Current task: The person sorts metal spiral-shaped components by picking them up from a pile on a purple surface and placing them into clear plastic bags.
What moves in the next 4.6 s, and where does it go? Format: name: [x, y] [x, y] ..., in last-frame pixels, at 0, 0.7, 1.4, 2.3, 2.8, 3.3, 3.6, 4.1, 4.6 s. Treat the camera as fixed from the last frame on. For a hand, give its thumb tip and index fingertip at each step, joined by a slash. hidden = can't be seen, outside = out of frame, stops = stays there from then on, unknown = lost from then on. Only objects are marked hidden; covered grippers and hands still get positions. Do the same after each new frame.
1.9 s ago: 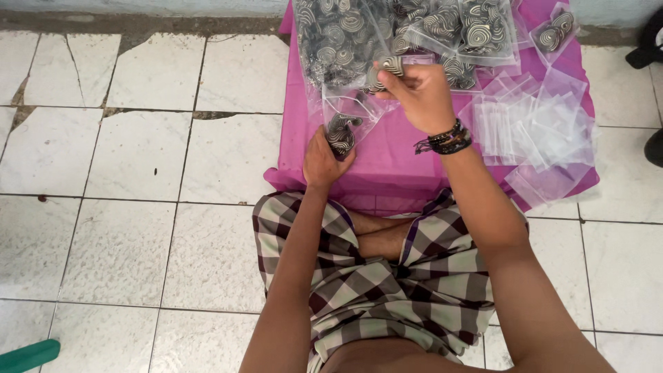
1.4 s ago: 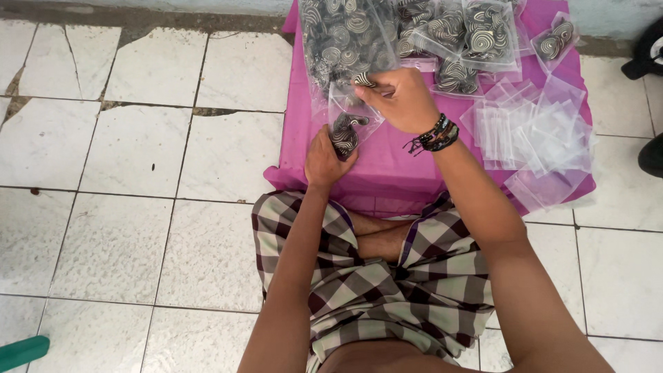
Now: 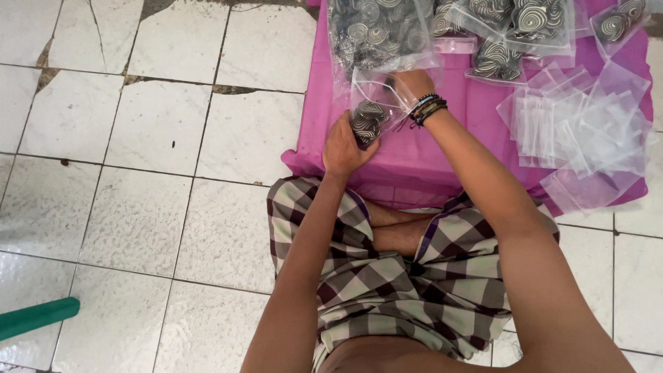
striped spiral disc: hidden hidden [405, 76] [392, 75] [386, 76] [375, 102] hidden hidden hidden
right hand: [398, 82]/[398, 89] [380, 79]/[396, 83] [383, 77]/[396, 86] [391, 86]/[389, 72] [380, 93]/[373, 76] [379, 66]/[373, 61] [402, 84]/[402, 84] [386, 86]/[391, 85] [391, 91]/[394, 76]

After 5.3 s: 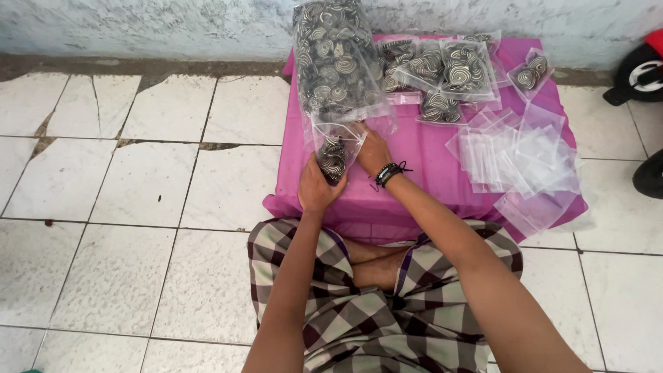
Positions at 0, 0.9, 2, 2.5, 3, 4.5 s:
striped spiral disc: hidden hidden [369, 128] [370, 128] [369, 124] [373, 108]
right hand: [350, 141]/[341, 135] [357, 137]/[343, 139] [351, 139]/[350, 140] [347, 145]/[350, 148] [344, 139]/[349, 141] [380, 113]/[381, 94]

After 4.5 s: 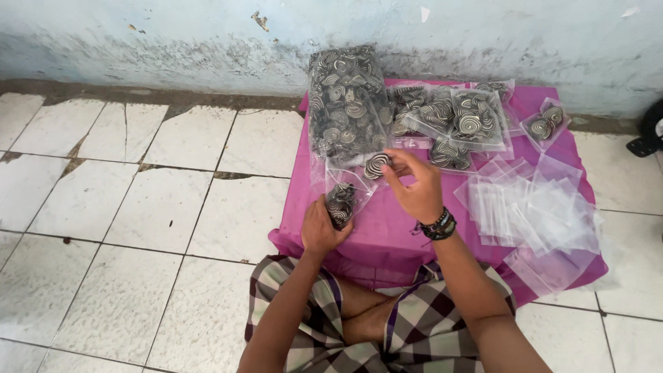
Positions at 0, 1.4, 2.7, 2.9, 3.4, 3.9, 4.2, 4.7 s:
striped spiral disc: [378, 165] [351, 180] stops
right hand: [385, 170]/[386, 151] [371, 186]/[369, 174] [357, 171]/[361, 171] [342, 168]/[356, 169] [335, 169]/[349, 172] [337, 176]/[349, 181] [343, 182]/[353, 188] [367, 174]/[373, 175]

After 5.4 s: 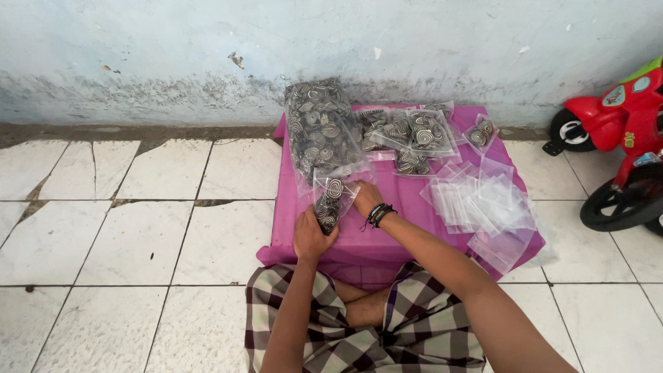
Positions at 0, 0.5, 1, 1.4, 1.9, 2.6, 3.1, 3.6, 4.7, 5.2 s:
striped spiral disc: [359, 184] [366, 184] [337, 176] [335, 190] [334, 191] [334, 191] [334, 192] [335, 192] hidden hidden
right hand: [345, 192]/[349, 197] [369, 188]/[366, 182] [342, 178]/[336, 168] [339, 177]/[333, 171] [349, 169]/[348, 164] [351, 218]/[351, 218] [351, 217]/[352, 215] [352, 218]/[353, 215] [328, 189]/[334, 182] [333, 193]/[334, 186]

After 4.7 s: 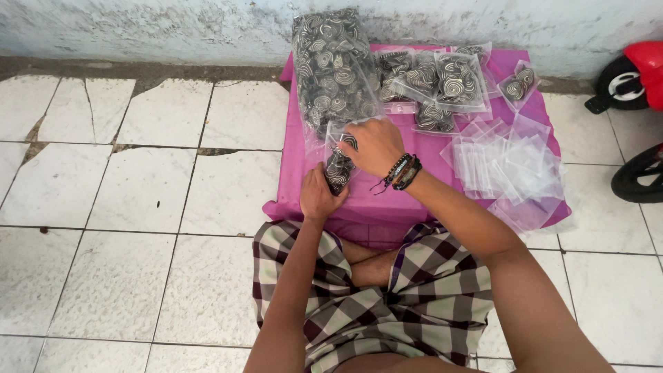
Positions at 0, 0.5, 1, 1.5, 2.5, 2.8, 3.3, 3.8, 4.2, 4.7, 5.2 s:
small clear zip bag of spirals: [340, 163] [341, 162] [345, 161] [349, 168] [385, 151] [377, 164] [378, 167] [374, 168] [371, 169] [351, 177] [338, 179]
left hand: [348, 185]/[322, 164] [351, 184]/[323, 164] [354, 186]/[325, 164] [357, 186]/[332, 162] [508, 330]/[476, 210] outside/[601, 336] outside/[557, 347] [536, 226]/[540, 164] [382, 201]/[354, 165] [372, 194]/[342, 165] [353, 189]/[321, 167]
right hand: [340, 145]/[348, 138] [345, 149]/[346, 141] [353, 152]/[353, 134] [354, 166]/[357, 153] [410, 154]/[431, 152] [386, 164]/[385, 142] [383, 164]/[382, 144] [378, 165]/[376, 151] [374, 165]/[372, 164] [351, 176]/[349, 159] [366, 162]/[362, 152]

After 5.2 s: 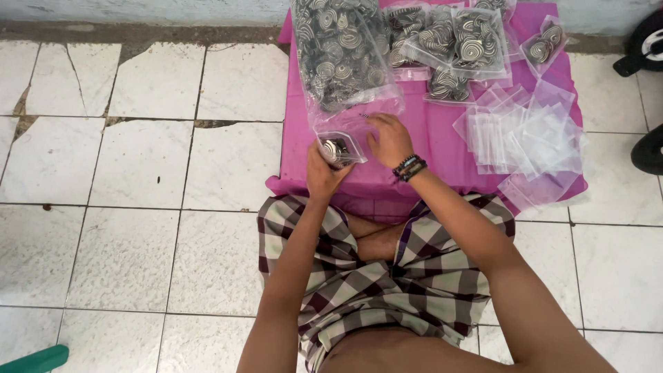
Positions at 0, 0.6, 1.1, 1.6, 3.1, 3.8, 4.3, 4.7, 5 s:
small dark spiral fragment: [363, 115] [353, 112] [347, 110] [349, 120] hidden hidden hidden hidden hidden
striped spiral disc: hidden hidden hidden hidden hidden [368, 113] [357, 110] [348, 117] [339, 143]
right hand: [368, 131]/[364, 121] [357, 115]/[359, 118] [347, 112]/[355, 117] [350, 125]/[348, 120] [355, 102]/[355, 90] [365, 116]/[370, 110] [354, 118]/[360, 106] [344, 123]/[344, 113] [346, 121]/[344, 115]

